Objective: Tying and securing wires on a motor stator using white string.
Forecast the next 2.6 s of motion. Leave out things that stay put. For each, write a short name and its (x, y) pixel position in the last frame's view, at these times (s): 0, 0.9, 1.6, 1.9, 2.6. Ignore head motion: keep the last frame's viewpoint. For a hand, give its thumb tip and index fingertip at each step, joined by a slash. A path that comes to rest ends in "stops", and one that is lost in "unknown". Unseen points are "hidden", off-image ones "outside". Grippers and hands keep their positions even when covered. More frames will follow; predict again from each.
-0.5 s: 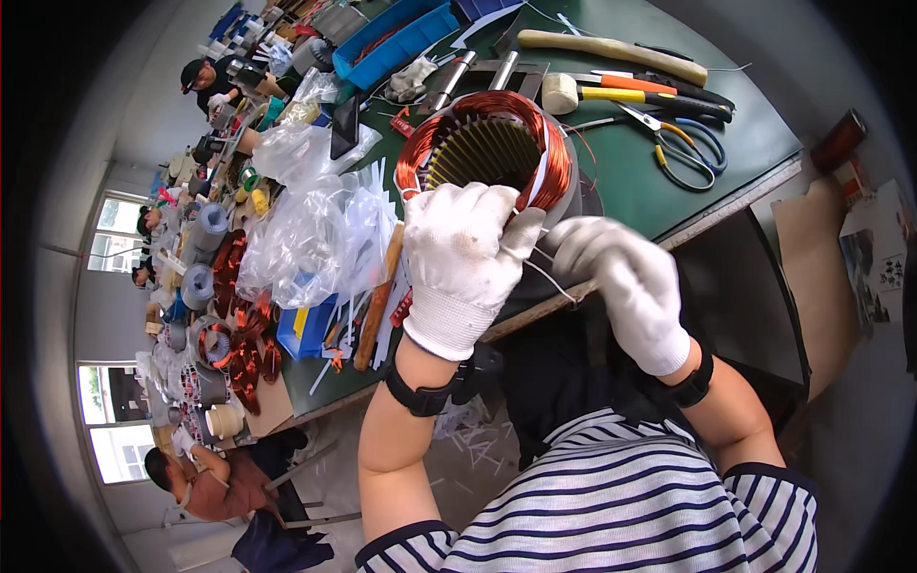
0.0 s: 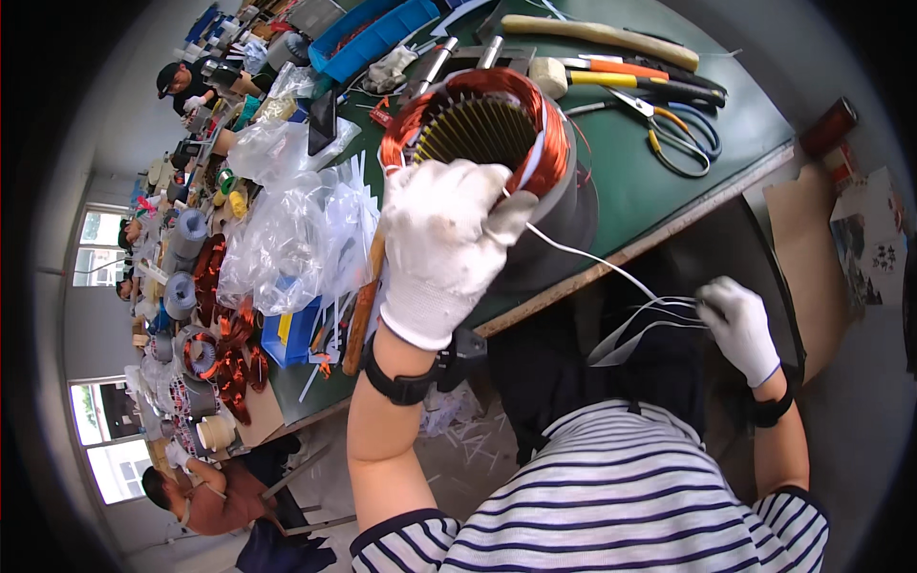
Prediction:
white string: (630, 281) (578, 185) (492, 160) (558, 198) (573, 192)
left hand: (529, 205)/(499, 184) (500, 216)/(494, 177) (500, 200)/(469, 82) (500, 204)/(475, 96) (502, 203)/(478, 99)
right hand: (701, 305)/(702, 294) (623, 205)/(602, 194) (518, 161)/(500, 102) (600, 197)/(580, 184) (583, 195)/(572, 146)

